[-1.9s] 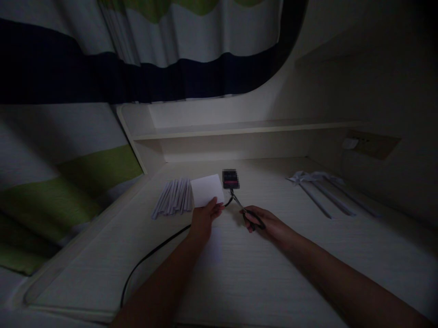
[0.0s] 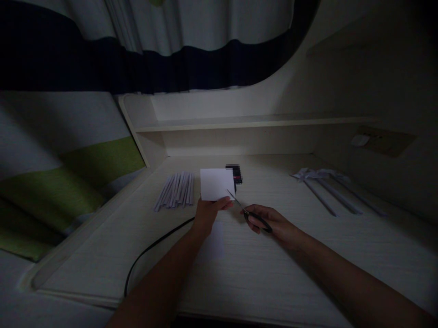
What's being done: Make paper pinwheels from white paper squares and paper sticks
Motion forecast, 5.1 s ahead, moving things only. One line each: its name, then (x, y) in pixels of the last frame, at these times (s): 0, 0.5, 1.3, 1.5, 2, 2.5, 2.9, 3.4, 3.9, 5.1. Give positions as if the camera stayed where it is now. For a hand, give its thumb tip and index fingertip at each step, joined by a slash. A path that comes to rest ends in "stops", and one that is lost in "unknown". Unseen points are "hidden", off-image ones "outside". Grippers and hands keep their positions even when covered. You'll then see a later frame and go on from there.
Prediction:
white paper square: (217, 184) (217, 184) (222, 187) (222, 188) (220, 187) (239, 204) (245, 213) (248, 199) (219, 182) (223, 183)
black-handled scissors: (246, 212) (246, 212) (247, 212) (247, 211) (247, 213) (273, 192) (266, 198) (275, 193) (248, 215) (248, 216)
left hand: (231, 198)/(228, 197) (230, 198)/(228, 197) (235, 201)/(232, 198) (234, 201)/(231, 197) (223, 193)/(221, 189) (236, 210)/(236, 206) (237, 206)/(241, 205) (252, 217)/(254, 216) (227, 196)/(229, 199) (232, 198)/(234, 202)
right hand: (248, 219)/(242, 216) (247, 219)/(243, 216) (247, 221)/(244, 216) (247, 221)/(245, 215) (246, 223)/(243, 216) (264, 195)/(262, 192) (258, 211)/(260, 200) (261, 201)/(267, 194) (244, 224)/(241, 218) (242, 226)/(241, 221)

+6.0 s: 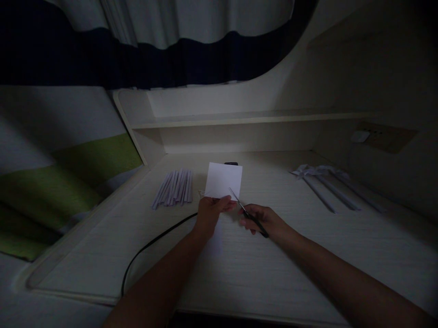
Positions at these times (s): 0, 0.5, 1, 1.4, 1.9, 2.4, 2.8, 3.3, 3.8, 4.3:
white paper square: (224, 181) (226, 182) (225, 182) (225, 181) (226, 182) (226, 183) (223, 181) (244, 206) (249, 198) (242, 198)
black-handled scissors: (246, 212) (248, 211) (249, 211) (249, 211) (249, 211) (250, 211) (247, 216) (277, 186) (275, 189) (271, 193)
left hand: (232, 196)/(234, 201) (234, 197)/(237, 202) (229, 194)/(227, 192) (227, 192)/(224, 191) (227, 193)/(224, 192) (227, 193)/(225, 192) (224, 192)/(221, 192) (236, 210)/(236, 207) (231, 195)/(232, 191) (250, 213)/(250, 211)
right hand: (240, 222)/(241, 217) (241, 222)/(242, 217) (241, 219)/(244, 218) (242, 220)/(244, 218) (242, 220)/(243, 218) (242, 219)/(245, 219) (240, 224)/(241, 220) (268, 190)/(264, 186) (262, 198)/(266, 188) (258, 199)/(262, 192)

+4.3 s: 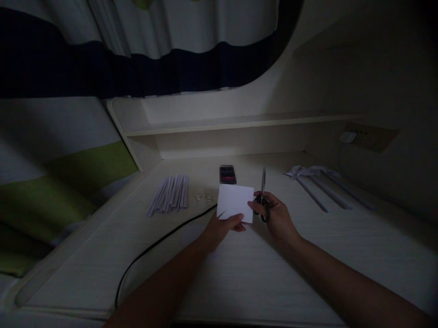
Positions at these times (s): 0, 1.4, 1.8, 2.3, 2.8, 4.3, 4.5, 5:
white paper square: (235, 202) (212, 188) (212, 188) (215, 189) (215, 190) (217, 190) (216, 191) (210, 190)
black-handled scissors: (263, 196) (240, 219) (240, 219) (241, 218) (241, 218) (243, 218) (243, 218) (245, 215)
left hand: (244, 216)/(244, 215) (225, 202)/(225, 203) (225, 201)/(225, 203) (227, 203)/(227, 205) (228, 204)/(229, 206) (228, 204)/(229, 205) (220, 199)/(219, 195) (213, 196)/(212, 194)
right hand: (250, 203)/(255, 195) (233, 227)/(234, 225) (234, 227)/(235, 225) (234, 227)/(236, 223) (234, 227)/(237, 223) (235, 226)/(241, 226) (235, 227)/(240, 227) (238, 221)/(239, 216)

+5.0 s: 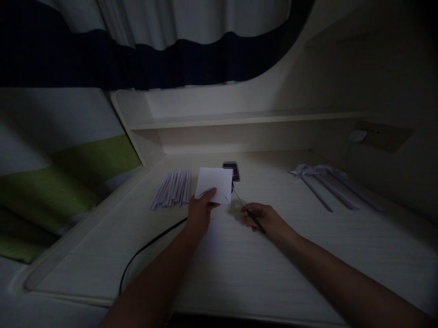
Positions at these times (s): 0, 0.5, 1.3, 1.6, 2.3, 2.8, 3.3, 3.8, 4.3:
white paper square: (214, 185) (239, 216) (237, 190) (215, 180) (218, 183) (218, 183) (218, 183) (220, 184) (223, 186)
black-handled scissors: (248, 211) (258, 199) (266, 194) (249, 209) (244, 215) stops
left hand: (216, 191)/(216, 189) (235, 215)/(237, 210) (241, 207)/(241, 213) (225, 195)/(227, 200) (230, 198)/(229, 197) (230, 199)/(230, 198) (230, 198)/(230, 199) (232, 199)/(232, 201) (234, 202)/(234, 204)
right hand: (242, 217)/(242, 212) (251, 214)/(250, 203) (253, 202)/(256, 195) (239, 217)/(241, 209) (237, 224)/(238, 221) (237, 224)/(238, 220) (235, 222)/(239, 221) stops

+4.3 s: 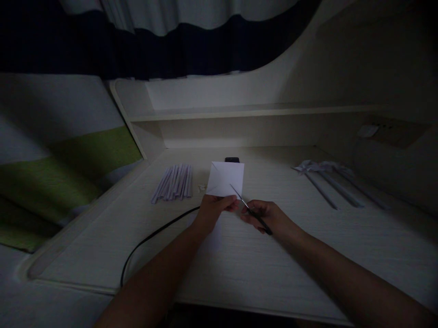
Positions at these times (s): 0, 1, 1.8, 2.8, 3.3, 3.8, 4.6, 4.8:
white paper square: (225, 180) (227, 181) (224, 186) (207, 177) (207, 181) (209, 182) (242, 201) (241, 203)
black-handled scissors: (250, 210) (250, 209) (250, 213) (247, 213) (253, 216) (235, 220) (237, 227) (237, 227)
left hand: (237, 197)/(237, 198) (238, 198)/(237, 200) (221, 186)/(223, 185) (207, 180)/(205, 176) (206, 183)/(203, 176) (208, 183)/(207, 178) (241, 205)/(240, 193) (243, 206)/(241, 195)
right hand: (241, 217)/(244, 215) (242, 217)/(246, 217) (241, 219)/(246, 219) (255, 219)/(251, 216) (253, 221)/(254, 222) (241, 228)/(236, 230) (258, 195)/(255, 195) (259, 200)/(254, 196)

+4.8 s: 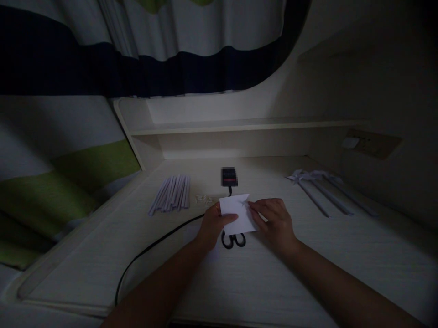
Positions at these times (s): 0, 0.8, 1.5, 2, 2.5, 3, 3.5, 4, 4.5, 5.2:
white paper square: (237, 213) (235, 215) (236, 214) (240, 217) (240, 217) (242, 214) (239, 217) (239, 227) stops
left hand: (238, 217)/(237, 206) (235, 214)/(236, 204) (237, 216)/(233, 204) (239, 221)/(236, 208) (239, 220)/(233, 205) (240, 216)/(233, 206) (238, 220)/(233, 206) (240, 230)/(239, 213) (238, 230)/(238, 215) (238, 225)/(238, 213)
right hand: (253, 211)/(248, 206) (252, 218)/(242, 214) (252, 209)/(249, 212) (242, 220)/(245, 220) (243, 218)/(247, 219) (244, 215)/(246, 218) (253, 204)/(249, 202) (250, 215)/(247, 216) (246, 228)/(239, 227) (247, 229)/(240, 230)

